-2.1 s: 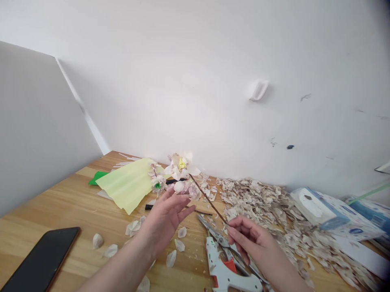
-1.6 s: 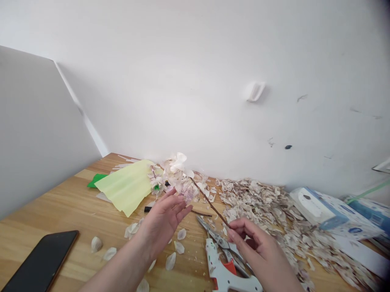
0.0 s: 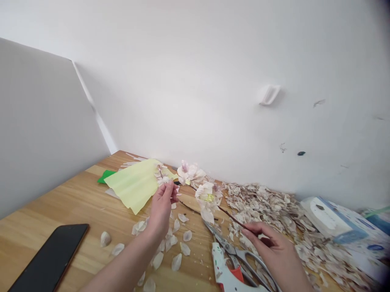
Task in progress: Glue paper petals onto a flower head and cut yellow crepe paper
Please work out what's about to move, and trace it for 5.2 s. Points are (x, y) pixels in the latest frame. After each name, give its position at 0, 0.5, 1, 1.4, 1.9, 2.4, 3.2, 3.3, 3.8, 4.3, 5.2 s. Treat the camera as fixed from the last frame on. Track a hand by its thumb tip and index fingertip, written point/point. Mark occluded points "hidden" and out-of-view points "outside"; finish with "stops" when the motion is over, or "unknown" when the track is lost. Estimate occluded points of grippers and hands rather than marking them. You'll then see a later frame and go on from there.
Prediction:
twig with yellow-centered flowers: (214, 204) (210, 205) (210, 207) (209, 208) (210, 206) (206, 201) (208, 205) (208, 205) (208, 206) (205, 206) (203, 212)
left hand: (174, 181)/(176, 188) (184, 184)/(181, 192) (145, 167)/(145, 181) (188, 188)/(183, 197) (143, 162)/(143, 168) (181, 187)/(177, 181) (191, 195)/(189, 196) (180, 186)/(179, 188) (175, 184)/(173, 185) (180, 196)/(181, 200) (186, 202)/(187, 203)
right hand: (243, 227)/(244, 230) (239, 229)/(240, 232) (241, 236)/(243, 240) (238, 235)/(240, 239) (240, 237)/(242, 241) (238, 234)/(239, 240) (240, 234)/(242, 238) (241, 233)/(242, 236) (232, 226)/(233, 231) (228, 224)/(225, 226) (228, 228)/(226, 232)

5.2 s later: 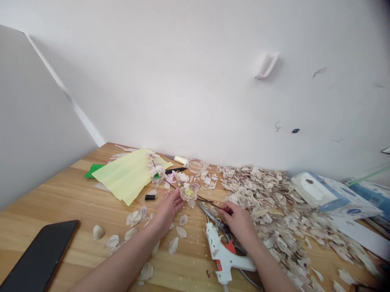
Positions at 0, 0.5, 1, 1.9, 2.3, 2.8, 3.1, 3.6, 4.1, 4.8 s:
twig with yellow-centered flowers: (197, 197) (191, 192) (190, 192) (189, 199) (189, 201) (190, 204) stops
white hot glue gun: (223, 256) (223, 256) (223, 256) (223, 256) (223, 256) (223, 256) (223, 256) (222, 260) (238, 278) (243, 282)
left hand: (180, 189)/(180, 190) (185, 199)/(176, 188) (182, 204)/(173, 184) (169, 230)/(164, 210) (171, 233)/(166, 214) (170, 233)/(167, 213) (169, 244)/(166, 221) (192, 257)/(195, 233) (169, 276)/(176, 250) outside/(174, 249)
right hand: (222, 209)/(220, 213) (220, 210)/(218, 209) (221, 209)/(219, 207) (219, 215)/(215, 214) (220, 216)/(215, 212) (221, 219)/(215, 213) (227, 224)/(220, 216) (262, 290)/(228, 252) outside/(244, 262) (271, 291)/(244, 259)

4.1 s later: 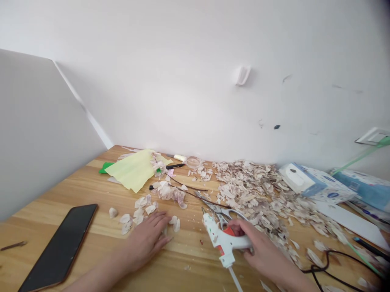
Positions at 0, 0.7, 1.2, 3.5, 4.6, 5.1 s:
twig with pink-centered flowers: (168, 176) (168, 176) (168, 176) (168, 176) (163, 164) (164, 137)
white hot glue gun: (224, 240) (229, 245) (222, 250) (210, 228) stops
yellow crepe paper sheet: (133, 170) (133, 170) (133, 170) (104, 166) (105, 172) (104, 170)
left hand: (170, 236)/(175, 220) (165, 252)/(174, 222) (141, 192)/(139, 198) (79, 154)/(76, 152) (132, 156)/(130, 152) (177, 149)/(176, 150)
right hand: (253, 253)/(229, 230) (250, 251)/(231, 230) (250, 262)/(225, 234) (214, 209)/(212, 212) (184, 179)/(185, 178) (200, 176)/(195, 175)

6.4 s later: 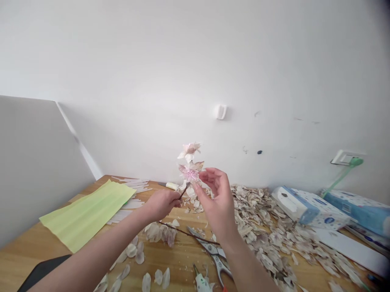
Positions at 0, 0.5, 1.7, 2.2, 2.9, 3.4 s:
twig with pink-centered flowers: (188, 183) (189, 186) (189, 183) (189, 184) (183, 190) (184, 177)
left hand: (179, 200)/(180, 208) (180, 204)/(179, 212) (182, 203)/(181, 200) (178, 201)/(178, 196) (170, 190)/(171, 184) (176, 186)/(176, 181)
right hand: (197, 183)/(206, 171) (201, 177)/(211, 169) (207, 179)/(213, 169) (202, 181)/(206, 172) (223, 188)/(233, 180) (224, 191)/(227, 207)

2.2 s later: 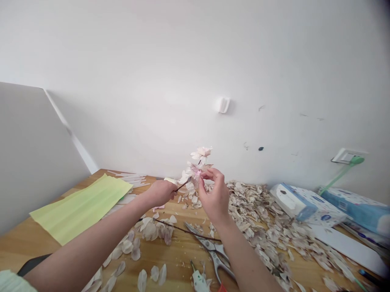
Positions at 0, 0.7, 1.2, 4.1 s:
twig with pink-centered flowers: (187, 180) (180, 186) (182, 173) (213, 166)
left hand: (176, 197)/(175, 192) (167, 185)/(168, 179) (173, 181)/(174, 176) (179, 184)/(178, 182)
right hand: (201, 178)/(206, 168) (224, 186)/(234, 177) (225, 188)/(227, 204) (190, 176)/(193, 175)

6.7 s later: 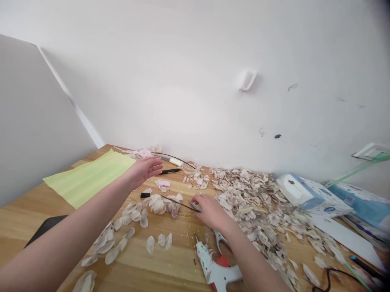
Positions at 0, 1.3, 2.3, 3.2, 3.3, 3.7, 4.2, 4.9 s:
twig with yellow-centered flowers: (178, 203) (177, 181) (194, 168) (196, 169) (196, 169) (199, 164) (196, 168) (192, 174)
left hand: (159, 159)/(161, 158) (133, 169)/(131, 164) (174, 166)/(166, 158) (173, 171)/(169, 177) (171, 176)/(167, 182) (170, 178)/(161, 191) (178, 196)/(167, 208) (185, 198)/(179, 202)
right hand: (196, 213)/(193, 204) (191, 187)/(192, 187) (202, 184)/(202, 180) (205, 186)/(206, 183) (206, 185)/(206, 182) (212, 183)/(213, 181) (214, 185)/(214, 182) (214, 188)/(214, 186)

